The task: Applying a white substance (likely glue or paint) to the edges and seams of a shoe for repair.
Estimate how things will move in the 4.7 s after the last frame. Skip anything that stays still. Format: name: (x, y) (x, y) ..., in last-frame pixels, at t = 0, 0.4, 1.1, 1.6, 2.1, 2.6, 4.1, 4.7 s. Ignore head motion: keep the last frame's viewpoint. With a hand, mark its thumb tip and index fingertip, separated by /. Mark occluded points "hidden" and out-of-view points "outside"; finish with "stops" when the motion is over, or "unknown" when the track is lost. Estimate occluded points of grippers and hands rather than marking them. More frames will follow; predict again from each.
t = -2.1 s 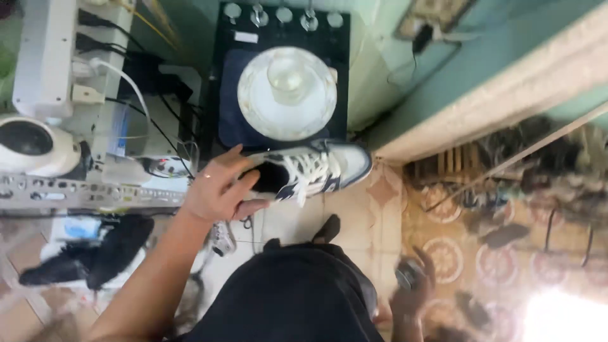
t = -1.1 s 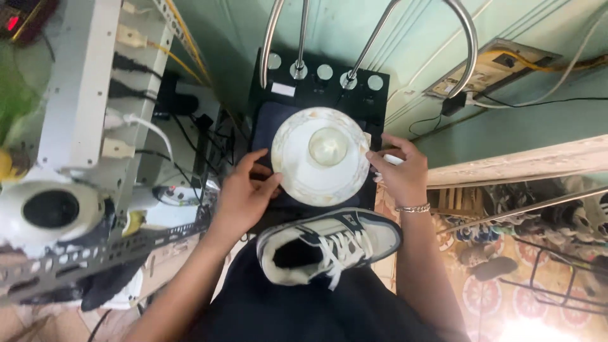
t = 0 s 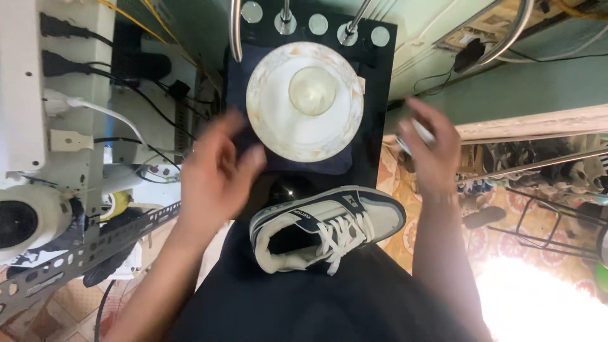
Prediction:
white and navy sneaker: (328, 228) (331, 227) (290, 210) stops
small jar of white paste: (410, 143) (406, 195) (372, 214) (303, 254) (335, 263) (361, 233) (366, 240) (348, 217)
round white jar lid: (421, 132) (423, 193) (389, 210) (324, 249) (346, 263) (437, 193) (376, 120) (376, 120)
left hand: (260, 161)/(239, 134) (283, 243)/(300, 206) (301, 245)/(310, 180) (296, 186)/(332, 205) (313, 221)/(351, 250) (343, 195)/(374, 221) (334, 226)/(366, 217) (317, 217)/(339, 194)
right hand: (402, 128)/(412, 107) (418, 185)/(426, 170) (384, 231)/(422, 188) (299, 293)/(321, 257) (334, 309)/(375, 294) (428, 211)/(456, 178) (373, 258)/(442, 224) (400, 267)/(484, 198)

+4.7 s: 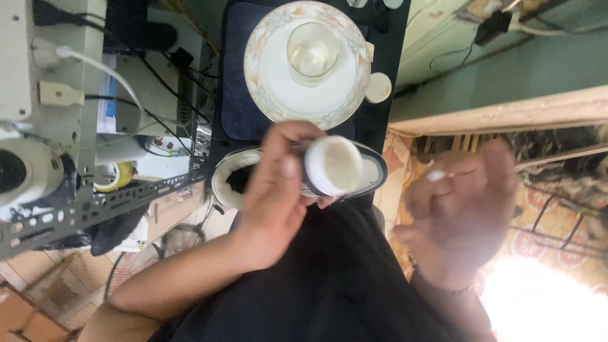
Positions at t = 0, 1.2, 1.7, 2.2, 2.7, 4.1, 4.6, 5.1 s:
white and navy sneaker: (285, 175) (285, 175) (357, 206) (367, 228) (419, 251) (483, 256) stops
small jar of white paste: (329, 166) (299, 99) stops
left hand: (290, 158)/(320, 141) (222, 137)/(236, 114) (297, 292)/(322, 207) (352, 233)/(370, 197) (469, 211)/(520, 173) (511, 228)/(577, 194) stops
right hand: (387, 227)/(483, 148) (393, 219)/(448, 205) (445, 212)/(466, 187) (467, 204)/(482, 172) (537, 283)/(588, 281) (496, 246)/(513, 248) (488, 249)/(523, 294) (484, 253)/(525, 292)

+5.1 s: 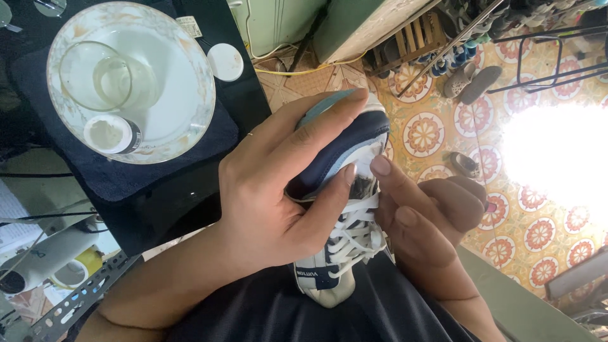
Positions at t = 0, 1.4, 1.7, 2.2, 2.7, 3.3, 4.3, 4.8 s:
white and navy sneaker: (342, 199) (342, 199) (340, 200) (338, 198) (335, 197) (337, 199) (336, 198) (325, 195)
left hand: (343, 164)/(351, 100) (339, 164)/(347, 104) (338, 165)/(343, 102) (336, 161)/(339, 100) (332, 162)/(336, 98) (333, 164)/(339, 100) (333, 162)/(338, 97) (297, 156)/(320, 93)
right hand: (382, 176)/(408, 210) (387, 176)/(402, 205) (388, 176)/(404, 206) (388, 172)/(410, 205) (380, 180)/(397, 196) (381, 178)/(393, 190) (376, 162)/(384, 156) (371, 152)/(361, 151)

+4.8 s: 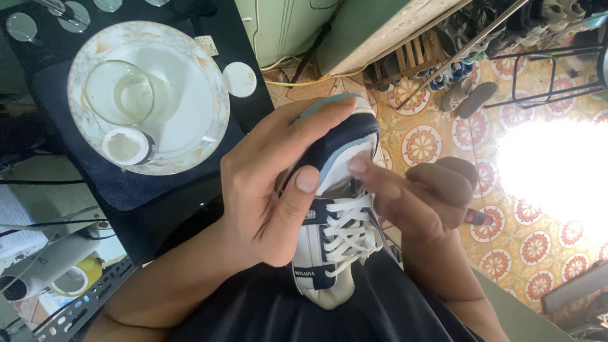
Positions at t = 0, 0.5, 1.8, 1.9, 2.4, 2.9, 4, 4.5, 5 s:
white and navy sneaker: (334, 201) (326, 198) (321, 197) (322, 200) (328, 201) (326, 202) (297, 217) (288, 221) (275, 228)
left hand: (315, 165)/(335, 108) (307, 151)/(326, 96) (318, 157)/(322, 101) (319, 159)/(323, 101) (323, 160)/(325, 99) (323, 161)/(328, 93) (283, 152)/(290, 103) (269, 150)/(282, 101) (249, 152)/(263, 100)
right hand: (376, 161)/(368, 160) (373, 159)/(363, 146) (378, 154)/(407, 151) (374, 156)/(404, 154) (375, 156)/(390, 151) (373, 152)/(397, 151) (385, 140)/(376, 130) (334, 127)/(374, 44) (325, 150)/(353, 58)

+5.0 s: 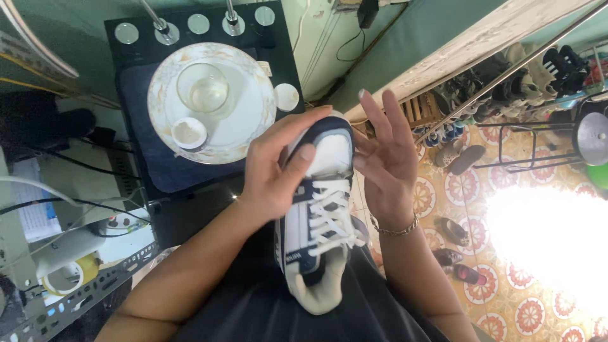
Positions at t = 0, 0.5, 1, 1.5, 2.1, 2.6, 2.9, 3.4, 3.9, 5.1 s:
white and navy sneaker: (318, 211) (304, 229) (319, 247) (349, 239) (394, 220) (391, 218) (385, 216) (328, 245) (205, 317) (154, 324)
left hand: (310, 145)/(323, 110) (282, 152)/(315, 127) (338, 227)/(336, 159) (354, 229)/(374, 150) (393, 214)/(405, 137) (393, 209)/(390, 134) (388, 208)/(384, 131) (324, 240)/(280, 177) (203, 313)/(104, 277) (162, 320)/(63, 270)
right hand: (359, 158)/(389, 91) (357, 186)/(370, 150) (355, 255)/(389, 208) (372, 263)/(420, 247) (422, 237)/(445, 214) (420, 212)/(423, 193) (415, 217)/(415, 190) (431, 166)/(432, 127) (213, 176)/(176, 174) (180, 187)/(145, 168)

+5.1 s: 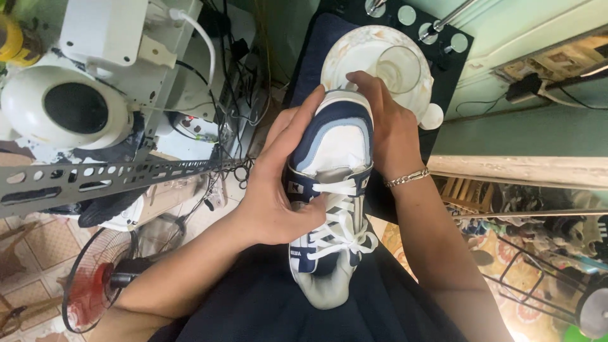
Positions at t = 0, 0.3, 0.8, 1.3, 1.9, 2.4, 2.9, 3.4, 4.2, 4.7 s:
white and navy sneaker: (331, 198) (333, 197) (340, 194) (376, 198) (394, 198) (336, 192) (318, 189) (350, 185) (387, 194) (405, 195)
left hand: (317, 200)/(317, 100) (320, 199)/(320, 96) (331, 201)/(330, 100) (360, 211)/(384, 104) (375, 210)/(404, 109) (320, 191)/(314, 100) (310, 191)/(295, 98) (338, 196)/(344, 96) (370, 208)/(397, 109) (383, 215)/(420, 114)
right hand: (352, 110)/(354, 75) (349, 110)/(355, 71) (416, 168)/(423, 155) (421, 203)/(434, 232) (438, 202)/(433, 197) (370, 126)/(396, 110) (359, 106)/(378, 88) (402, 159)/(477, 132) (438, 208)/(438, 186) (457, 200)/(452, 234)

